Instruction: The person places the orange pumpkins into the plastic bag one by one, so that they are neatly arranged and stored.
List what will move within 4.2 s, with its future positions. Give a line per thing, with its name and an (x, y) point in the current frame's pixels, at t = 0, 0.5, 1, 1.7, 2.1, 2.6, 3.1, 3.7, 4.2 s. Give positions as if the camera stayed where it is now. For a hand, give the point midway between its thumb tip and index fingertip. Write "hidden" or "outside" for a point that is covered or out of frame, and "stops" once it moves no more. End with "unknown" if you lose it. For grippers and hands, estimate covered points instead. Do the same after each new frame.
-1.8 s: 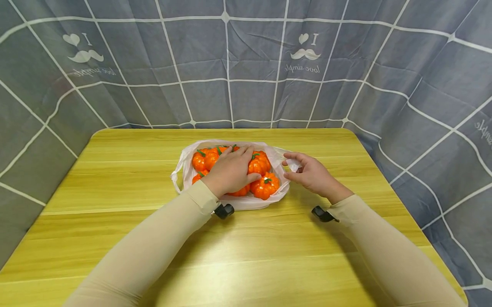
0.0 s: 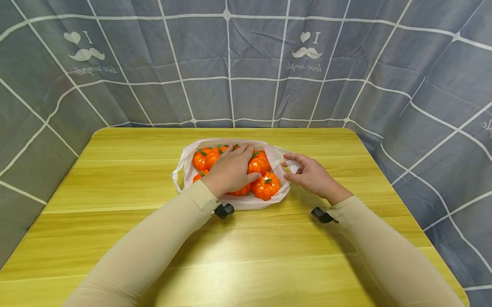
left hand: (256, 160) (256, 161) (255, 162) (253, 162) (253, 163) (243, 165) (230, 170) (198, 159) (173, 155)

